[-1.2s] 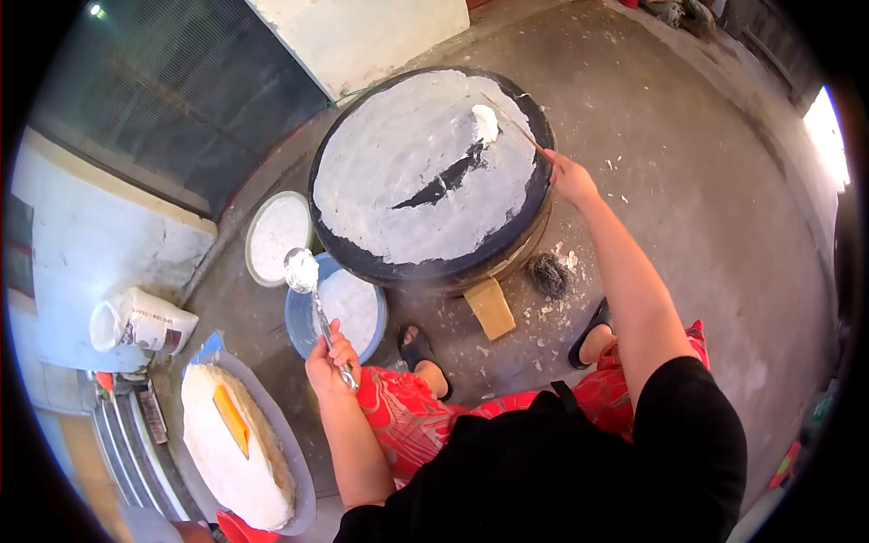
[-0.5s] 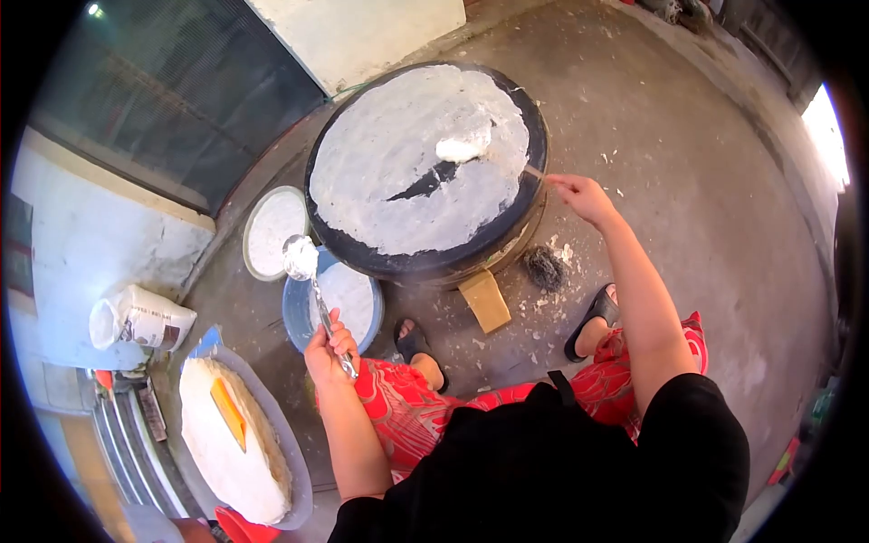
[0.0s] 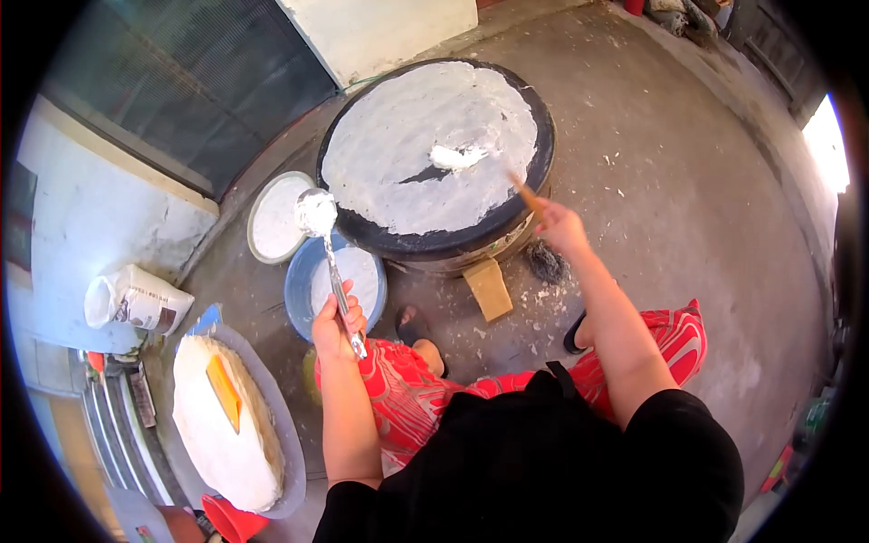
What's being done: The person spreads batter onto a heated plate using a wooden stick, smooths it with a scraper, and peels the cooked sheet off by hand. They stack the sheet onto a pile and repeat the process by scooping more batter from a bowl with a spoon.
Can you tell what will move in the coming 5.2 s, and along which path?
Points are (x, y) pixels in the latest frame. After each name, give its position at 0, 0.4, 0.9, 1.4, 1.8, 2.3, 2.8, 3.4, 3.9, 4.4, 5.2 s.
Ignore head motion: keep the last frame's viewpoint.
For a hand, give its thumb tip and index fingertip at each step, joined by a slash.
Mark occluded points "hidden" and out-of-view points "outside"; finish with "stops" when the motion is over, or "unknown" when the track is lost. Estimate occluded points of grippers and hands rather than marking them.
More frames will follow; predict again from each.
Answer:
metal ladle: (329, 252) (339, 250) (386, 229) (325, 226) (280, 295) (341, 316) (333, 309) stops
long flat wooden spreading stick: (520, 187) (500, 205) (447, 230) (460, 215) (432, 243) (434, 269) (533, 186) (515, 164) (505, 206) (456, 159) (433, 133)
left hand: (330, 294)/(348, 283) (338, 298)/(356, 287) (396, 258)/(406, 265) (317, 272)/(335, 242) (275, 324)/(293, 314) (323, 334)/(333, 332) (277, 271)/(284, 262) (365, 218)/(376, 213) (361, 215)/(372, 211) (362, 214)/(374, 209) (355, 209)/(366, 202)
right hand: (540, 215)/(533, 205) (527, 237)/(519, 224) (473, 261)/(468, 243) (472, 243)/(471, 231) (454, 260)/(448, 247) (486, 305)/(469, 284) (546, 228)/(546, 197) (539, 195)/(530, 183) (532, 241)/(523, 219) (488, 199)/(489, 179) (461, 158)/(456, 147)

